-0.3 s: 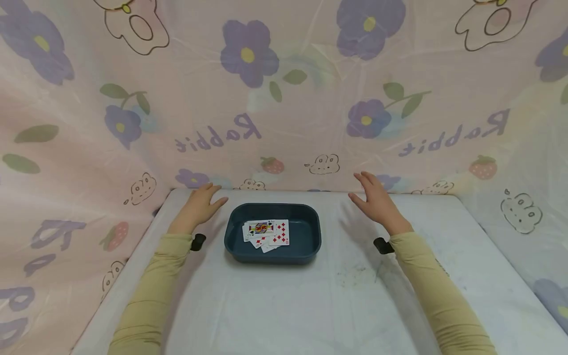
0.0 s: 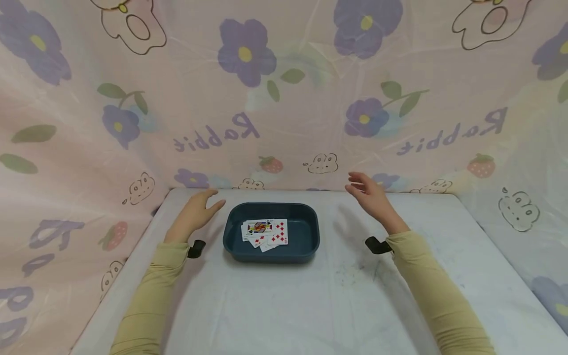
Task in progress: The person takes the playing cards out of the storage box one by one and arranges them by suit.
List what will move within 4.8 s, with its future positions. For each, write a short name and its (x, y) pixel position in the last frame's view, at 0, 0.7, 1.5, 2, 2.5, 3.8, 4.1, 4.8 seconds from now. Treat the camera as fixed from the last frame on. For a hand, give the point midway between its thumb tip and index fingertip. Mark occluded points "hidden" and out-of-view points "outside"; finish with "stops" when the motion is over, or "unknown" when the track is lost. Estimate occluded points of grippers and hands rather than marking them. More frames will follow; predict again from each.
spade face card: (260, 228) (260, 228) (260, 228) (260, 228) (260, 228) (247, 236) (249, 236) (261, 223)
left hand: (222, 197) (224, 207) (229, 217) stops
right hand: (351, 180) (328, 184) (295, 204) (293, 213) (283, 215) (261, 230) (262, 229) (277, 220)

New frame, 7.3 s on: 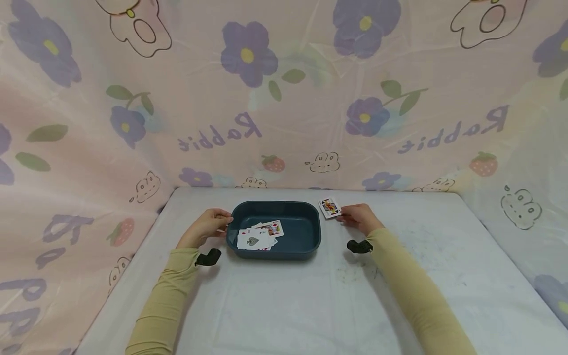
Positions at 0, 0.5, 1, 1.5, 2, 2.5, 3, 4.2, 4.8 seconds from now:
right hand: (345, 211) (342, 210) (345, 211) (326, 192) (290, 198) (279, 209) (267, 216) (267, 230) (279, 217)

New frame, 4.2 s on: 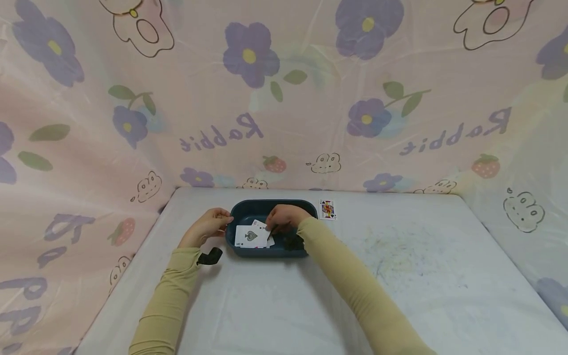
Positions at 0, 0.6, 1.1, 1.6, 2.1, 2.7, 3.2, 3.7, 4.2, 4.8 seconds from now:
ten of diamonds card: hidden (270, 221) (285, 202) (304, 193) (321, 193) (347, 190) (355, 201) (352, 209) stops
right hand: (268, 230) (280, 217) (300, 198) (318, 188) (338, 193) (357, 199) (362, 212) (362, 216) stops

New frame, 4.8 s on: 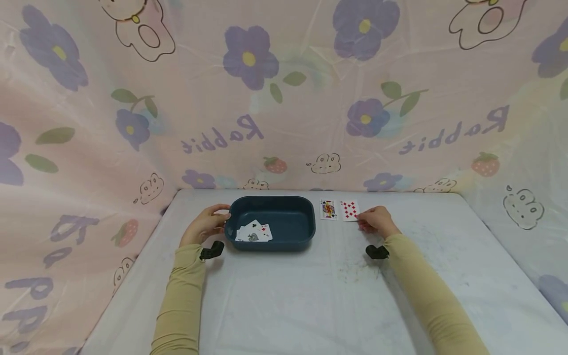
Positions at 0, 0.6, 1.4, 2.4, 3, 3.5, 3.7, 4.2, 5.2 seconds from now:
ace of spades card: (253, 237) (253, 237) (253, 237) (253, 237) (253, 237) (253, 237) (252, 238) (250, 236) (269, 226)
right hand: (362, 219) (363, 219) (365, 218) (289, 193) (264, 217) (259, 223) (258, 226) (259, 230) (279, 215)

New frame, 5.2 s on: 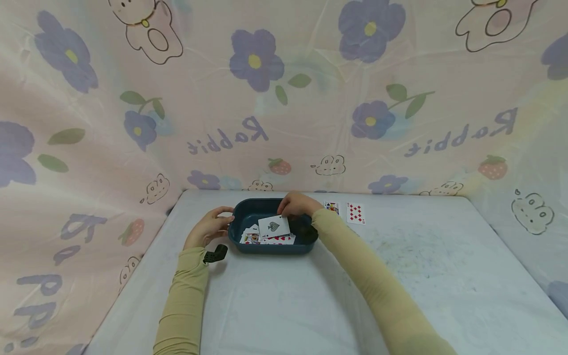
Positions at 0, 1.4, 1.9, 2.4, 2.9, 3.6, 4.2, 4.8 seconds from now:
ace of spades card: (273, 227) (307, 200) (334, 208) (340, 230) (337, 238) (335, 238) stops
right hand: (283, 217) (319, 208) (347, 218) (353, 239) (351, 246) (348, 246) (350, 243) (319, 205)

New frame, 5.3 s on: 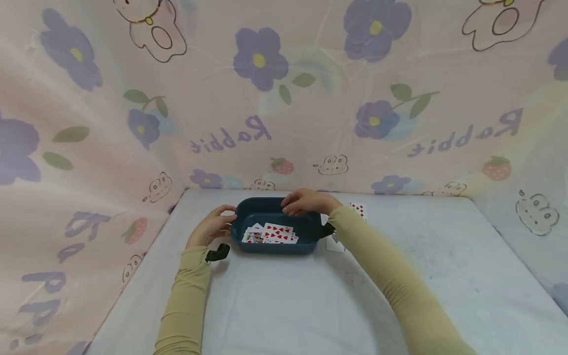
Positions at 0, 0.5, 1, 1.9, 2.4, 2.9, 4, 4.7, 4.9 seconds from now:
hearts number card: (278, 233) (278, 233) (273, 238) (283, 235) (282, 220) (299, 201) (363, 206) (384, 212) (384, 214)
right hand: (286, 210) (279, 220) (279, 228) (286, 224) (293, 209) (312, 204) (377, 213) (397, 217) (397, 218)

